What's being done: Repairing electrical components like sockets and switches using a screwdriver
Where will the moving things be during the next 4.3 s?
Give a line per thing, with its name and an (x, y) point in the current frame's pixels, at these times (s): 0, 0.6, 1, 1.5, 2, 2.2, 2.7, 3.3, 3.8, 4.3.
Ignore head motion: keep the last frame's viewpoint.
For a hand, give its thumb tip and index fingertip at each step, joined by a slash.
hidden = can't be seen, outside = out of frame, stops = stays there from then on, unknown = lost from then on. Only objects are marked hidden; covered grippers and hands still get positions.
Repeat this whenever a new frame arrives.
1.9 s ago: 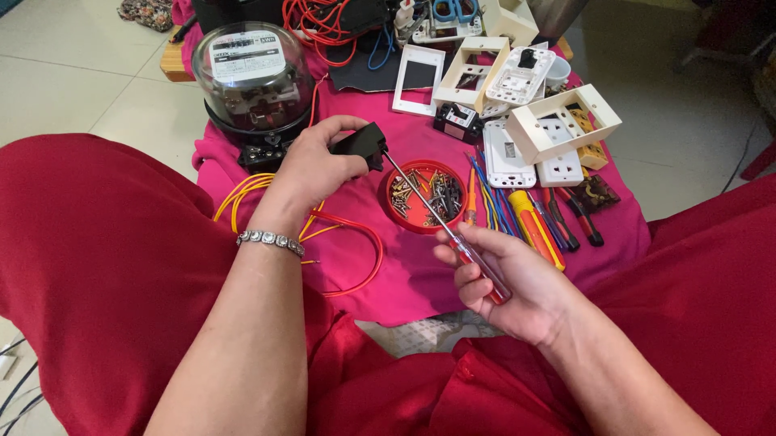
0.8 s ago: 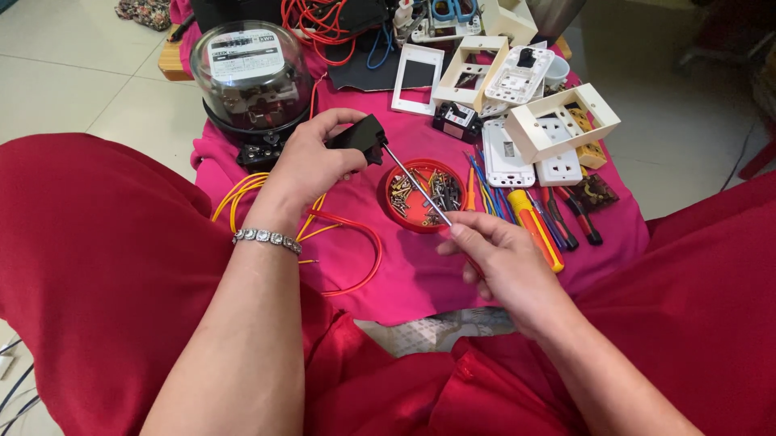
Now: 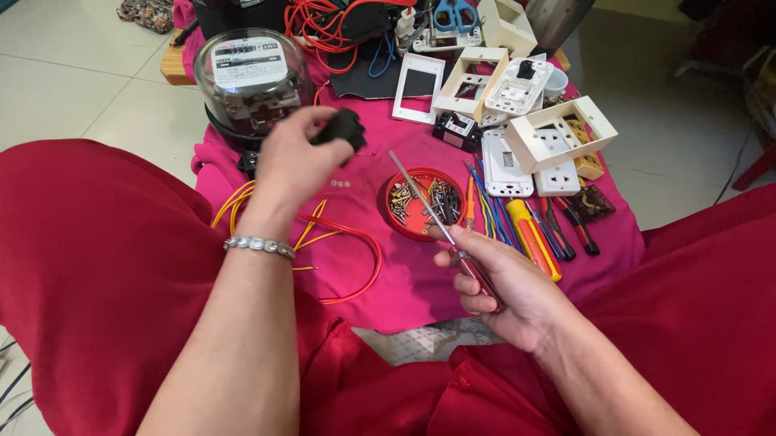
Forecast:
red-handled screwdriver: (445, 231) (476, 215) (476, 209) (454, 214) (439, 214) (440, 215) (442, 216) (442, 217) (444, 217) (433, 229)
black circuit breaker: (339, 131) (324, 141) (335, 140) (341, 129) (353, 127) (356, 130) (363, 139) (370, 144) (372, 142) (367, 146)
short yellow wire: hidden (389, 179) (401, 146) (379, 73) (364, 54) (365, 57) (396, 74) (413, 87) (412, 80) (413, 98)
short green-yellow wire: hidden (384, 183) (401, 154) (385, 75) (372, 55) (374, 57) (401, 80) (419, 91) (418, 85) (421, 101)
left hand: (345, 149)/(337, 116) (334, 128)/(293, 113) (340, 132)/(306, 128) (335, 113)/(329, 125) (371, 135)/(346, 119) (375, 142)/(347, 121) (381, 169)/(359, 130) (381, 179)/(369, 134) (387, 175)/(379, 122) (390, 169)/(376, 131)
right hand: (452, 224)/(435, 230) (475, 214)/(460, 209) (472, 213)/(464, 205) (454, 225)/(445, 214) (446, 227)/(434, 216) (445, 228)/(433, 217) (448, 226)/(436, 219) (449, 225)/(434, 217) (451, 224)/(432, 216) (442, 228)/(416, 233)

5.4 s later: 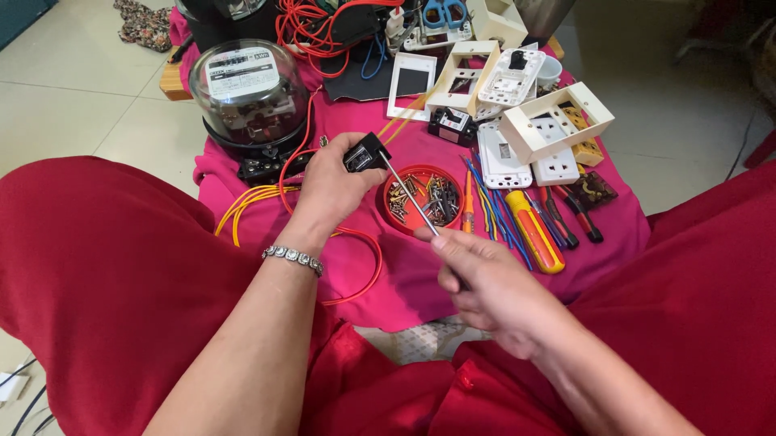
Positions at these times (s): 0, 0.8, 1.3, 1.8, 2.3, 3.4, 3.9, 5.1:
red-handled screwdriver: (436, 235) (443, 223) (445, 226) (446, 222) (450, 222) (451, 224) (445, 224) (482, 179)
black circuit breaker: (365, 156) (354, 154) (353, 157) (354, 156) (358, 158) (359, 162) (359, 161) (393, 189)
short yellow wire: (404, 114) (395, 114) (399, 120) (400, 122) (402, 124) (405, 129) (405, 128) (445, 190)
short green-yellow wire: (409, 119) (398, 118) (400, 121) (399, 125) (398, 130) (403, 136) (403, 136) (435, 197)
left hand: (385, 178)/(373, 145) (372, 179)/(357, 146) (367, 177)/(357, 147) (366, 179)/(356, 148) (368, 181)/(360, 150) (370, 185)/(363, 155) (372, 184)/(363, 152) (392, 216)/(408, 176)
right hand: (441, 236)/(425, 228) (456, 231)/(437, 223) (453, 230)/(440, 225) (446, 234)/(443, 218) (455, 243)/(453, 220) (459, 244)/(457, 223) (465, 222)/(448, 225) (480, 206)/(483, 189)

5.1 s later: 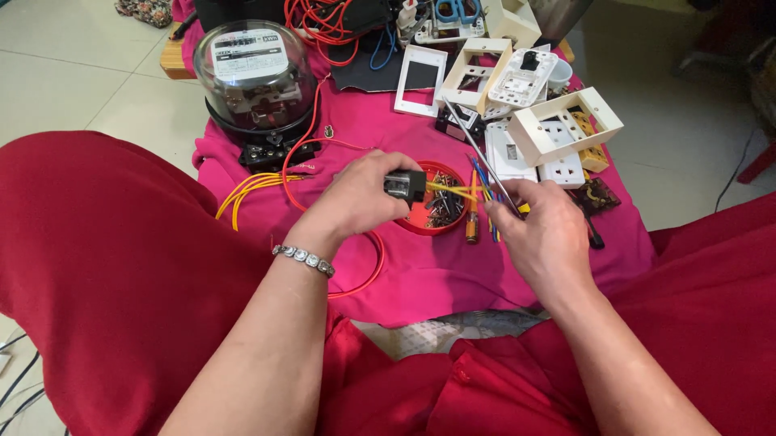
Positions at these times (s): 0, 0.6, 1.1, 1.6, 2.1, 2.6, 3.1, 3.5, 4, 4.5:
red-handled screwdriver: (495, 179) (496, 182) (512, 192) (443, 207) (444, 208) (444, 211) (442, 217) (437, 221) stops
black circuit breaker: (404, 185) (392, 181) (369, 160) (352, 152) (358, 151) (364, 153) (363, 147) (360, 145) stops
short yellow wire: (457, 189) (443, 177) (415, 115) (366, 78) (370, 72) (382, 75) (395, 76) (388, 74) stops
short green-yellow wire: (462, 195) (481, 196) (497, 205) stops
left hand: (402, 212)/(419, 173) (397, 211)/(403, 172) (383, 181)/(372, 151) (371, 158)/(350, 138) (380, 158)/(359, 137) (384, 163)/(367, 139) (382, 165)/(366, 133) (378, 163)/(362, 130) (376, 165)/(359, 132) (373, 165)/(356, 131)
right hand: (492, 207)/(495, 190) (495, 214)/(499, 203) (509, 216)/(513, 209) (457, 233)/(453, 213) (457, 222)/(451, 205) (455, 223)/(447, 205) (445, 226)/(445, 226) (452, 214)/(444, 233) (444, 221)/(441, 228) (451, 216)/(445, 239)

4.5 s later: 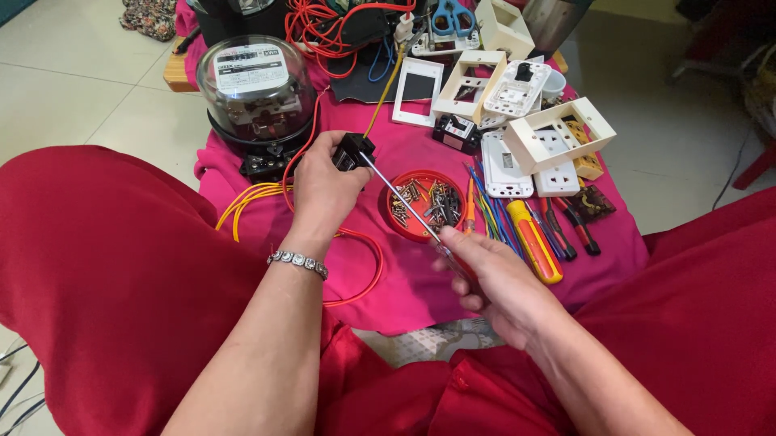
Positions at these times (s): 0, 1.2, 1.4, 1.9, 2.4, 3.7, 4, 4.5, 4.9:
red-handled screwdriver: (432, 233) (432, 233) (431, 231) (433, 229) (440, 224) (443, 231) (449, 227) (444, 233) (444, 234)
short yellow wire: (384, 92) (392, 98) (391, 98) (380, 85) (359, 80) (383, 83) (387, 91) (399, 100) (399, 104)
left hand: (369, 175)/(352, 142) (367, 174)/(354, 142) (368, 175)/(355, 142) (375, 172)/(356, 144) (373, 164)/(355, 143) (382, 175)/(371, 143) (379, 178)/(368, 149) (370, 174)/(359, 141) (371, 176)/(360, 142)
right hand: (445, 225)/(439, 248) (437, 241)/(440, 257) (441, 240)/(433, 242) (443, 236)/(428, 228) (454, 229)/(437, 227) (458, 228)/(435, 227) (449, 249)/(443, 218) (440, 258)/(445, 231) (436, 261)/(442, 231)

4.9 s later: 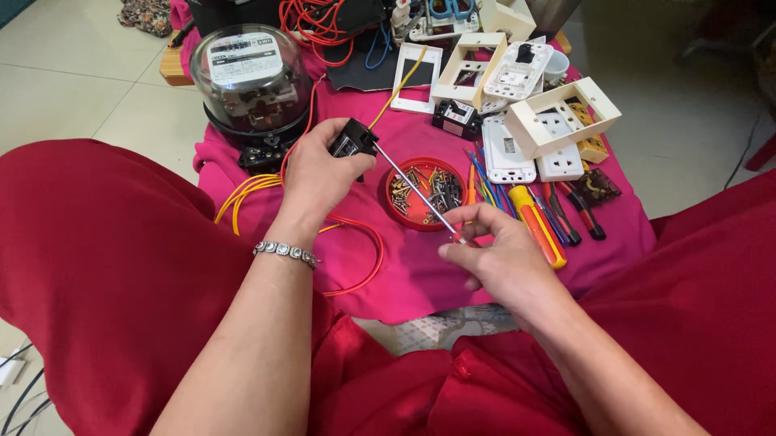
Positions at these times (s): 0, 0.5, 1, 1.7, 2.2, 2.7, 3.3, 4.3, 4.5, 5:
red-handled screwdriver: (445, 222) (446, 225) (454, 232) (482, 181) (486, 197) (512, 190) (446, 204) (447, 203) (445, 203) (436, 211)
black circuit breaker: (354, 143) (360, 147) (371, 155) (385, 168) (397, 185) (368, 148) (354, 144) (355, 141) stops
short yellow wire: (398, 90) (407, 96) (428, 113) (443, 161) (461, 210) (486, 192) hidden hidden hidden (483, 196)
left hand: (370, 164)/(358, 130) (374, 169)/(366, 136) (384, 178)/(379, 144) (390, 199)/(397, 157) (383, 208)/(409, 171) (380, 173)/(371, 132) (367, 132)/(342, 126) (378, 151)/(355, 123) (375, 152)/(355, 122) (373, 154)/(354, 118)
right hand: (438, 249)/(444, 218) (439, 251)/(442, 231) (458, 241)/(453, 246) (473, 214)/(473, 183) (482, 229)/(484, 230) (505, 219)/(511, 196) (443, 240)/(442, 195) (458, 228)/(444, 194) (455, 228)/(448, 197) (459, 213)/(439, 213)

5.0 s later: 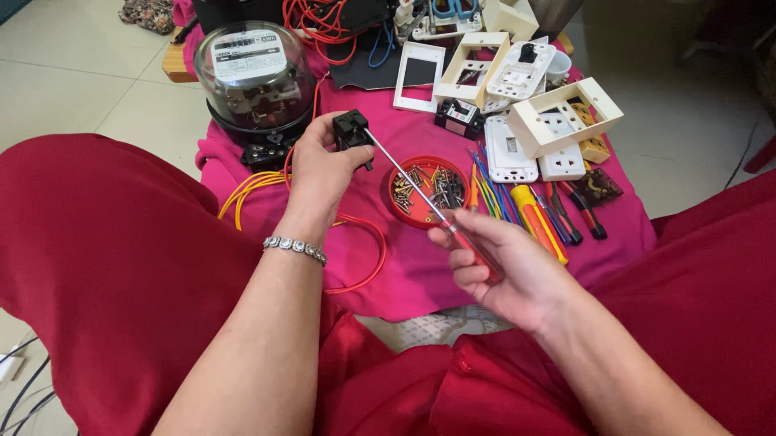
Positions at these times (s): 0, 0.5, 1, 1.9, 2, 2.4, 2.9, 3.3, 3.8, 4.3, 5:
red-handled screwdriver: (436, 210) (429, 211) (430, 213) (434, 208) (432, 211) (440, 207) (441, 208) (466, 193) (478, 191) (457, 155) (526, 77)
black circuit breaker: (353, 136) (348, 136) (348, 136) (350, 133) (350, 133) (355, 133) (359, 125) (335, 128) (415, 188) (419, 164) (495, 93)
left hand: (373, 153)/(355, 118) (374, 157)/(354, 116) (370, 157)/(355, 115) (373, 160)/(359, 115) (374, 158)/(360, 112) (378, 158)/(364, 111) (383, 152)/(369, 101) (317, 107)/(325, 124) (424, 151)/(409, 164) (437, 149)/(417, 151) (416, 113)/(400, 103)
right hand: (459, 212)/(439, 212) (445, 204)/(438, 229) (431, 227)/(442, 231) (438, 225)/(447, 226) (444, 216)/(443, 231) (451, 213)/(443, 208) (473, 208)/(444, 216) (466, 192)/(461, 205) (447, 201)/(451, 196) (423, 186)/(441, 178) (491, 92)/(517, 97)

